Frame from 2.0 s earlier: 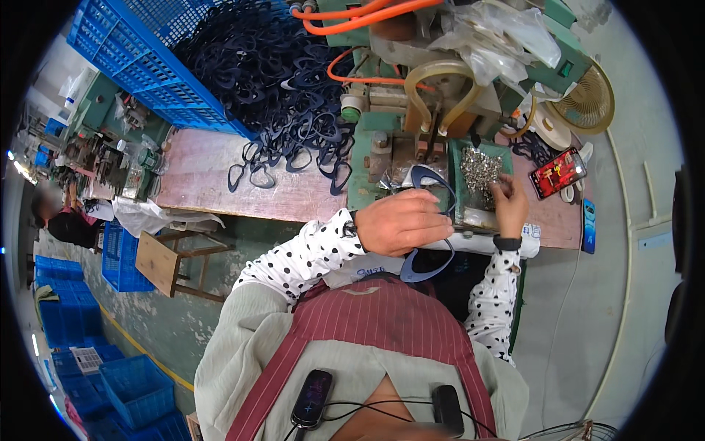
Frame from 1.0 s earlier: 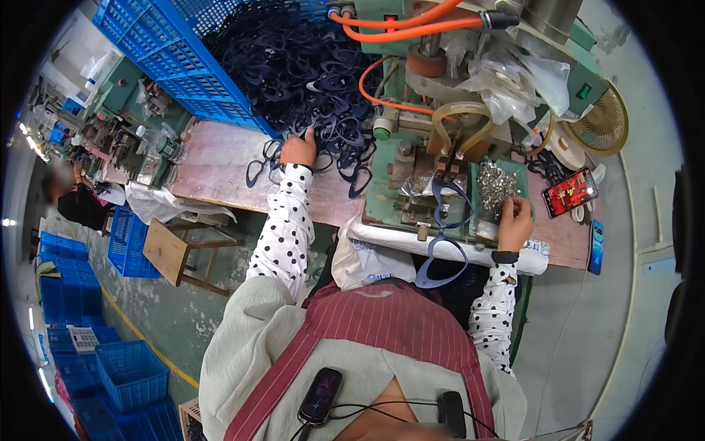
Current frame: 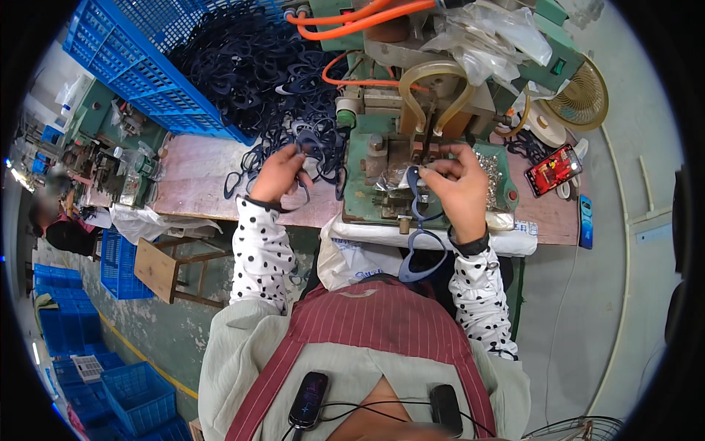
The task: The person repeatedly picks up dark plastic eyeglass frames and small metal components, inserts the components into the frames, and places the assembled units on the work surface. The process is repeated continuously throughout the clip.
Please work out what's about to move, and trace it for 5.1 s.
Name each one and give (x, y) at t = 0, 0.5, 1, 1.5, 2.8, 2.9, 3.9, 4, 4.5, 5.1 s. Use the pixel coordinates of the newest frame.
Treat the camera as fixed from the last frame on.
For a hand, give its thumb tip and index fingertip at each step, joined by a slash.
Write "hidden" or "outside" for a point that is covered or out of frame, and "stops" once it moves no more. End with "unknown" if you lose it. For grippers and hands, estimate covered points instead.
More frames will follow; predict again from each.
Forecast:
dark blue plastic eyeglass frame: (300, 171) (395, 225) (426, 226) (425, 224) (418, 226) (418, 232) hidden hidden hidden hidden
dark blue plastic eyeglass frame: hidden hidden hidden hidden (347, 169) (353, 181) (425, 223) stops
left hand: (298, 157)/(300, 154) (392, 226)/(411, 212) (418, 234)/(446, 219) (363, 206)/(366, 193) (338, 160)/(341, 142) (347, 168)/(352, 149) (423, 237)/(441, 221) (423, 237)/(441, 221) (373, 207)/(380, 193) (286, 168)/(293, 161)
right hand: (424, 171)/(437, 151) (446, 164)/(465, 141) (483, 191)/(492, 182) (492, 181)/(494, 180) (420, 168)/(442, 146) (419, 167)/(442, 144) (495, 180)/(505, 169) (484, 182)/(499, 168) (487, 176)/(490, 173) (486, 175)/(489, 171)

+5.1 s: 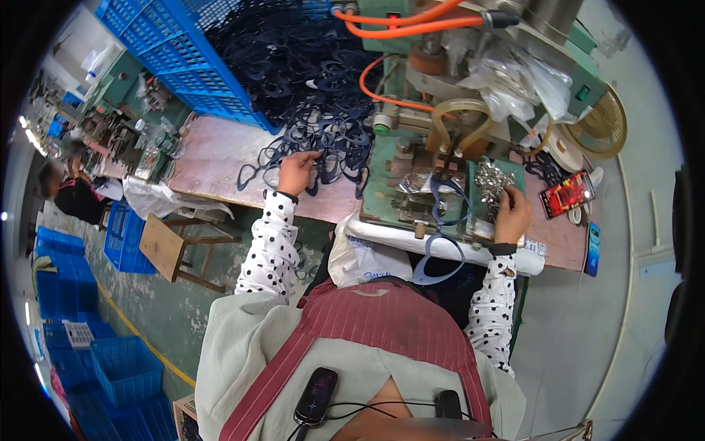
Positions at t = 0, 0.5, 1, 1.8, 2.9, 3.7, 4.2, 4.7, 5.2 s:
dark blue plastic eyeglass frame: (312, 176) (325, 154) (395, 113) (401, 125) (447, 231) stops
dark blue plastic eyeglass frame: hidden hidden hidden hidden hidden hidden (269, 166) (366, 175) (426, 225)
left hand: (310, 160)/(317, 154) (320, 133)/(320, 134) (390, 121)/(390, 116) (392, 132)/(392, 126) (440, 240)/(464, 233) (402, 217)/(417, 206) (269, 168)/(275, 155) (358, 168)/(371, 152) (433, 247)/(458, 240)
right hand: (504, 192)/(507, 188) (486, 181)/(487, 170) (455, 180)/(463, 168) (444, 176)/(465, 171) (503, 177)/(516, 168) (508, 197)/(510, 195) (514, 197)/(516, 194) (488, 180)/(488, 171) (447, 175)/(469, 157)

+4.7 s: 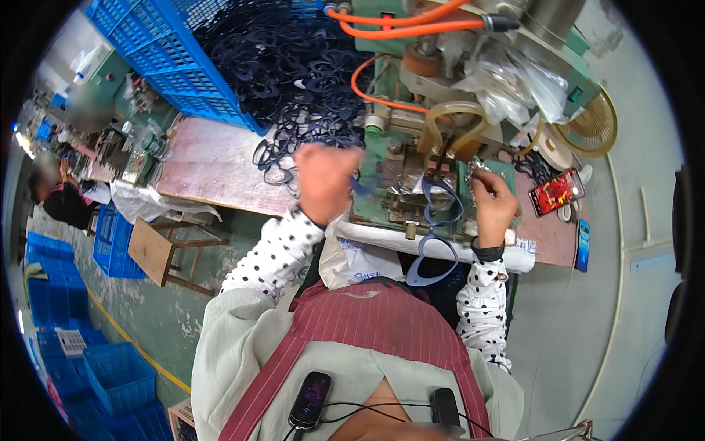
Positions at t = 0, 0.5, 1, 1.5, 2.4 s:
dark blue plastic eyeglass frame: (355, 176) (415, 226) (434, 230) stops
left hand: (346, 169)/(359, 154) (423, 248)/(449, 241) (428, 242)/(454, 239) (417, 230)/(436, 224) (334, 151)/(342, 136)
right hand: (477, 180)/(477, 171) (436, 176)/(459, 157) (490, 196)/(503, 188) (487, 197)/(495, 195) (494, 190)/(497, 187)

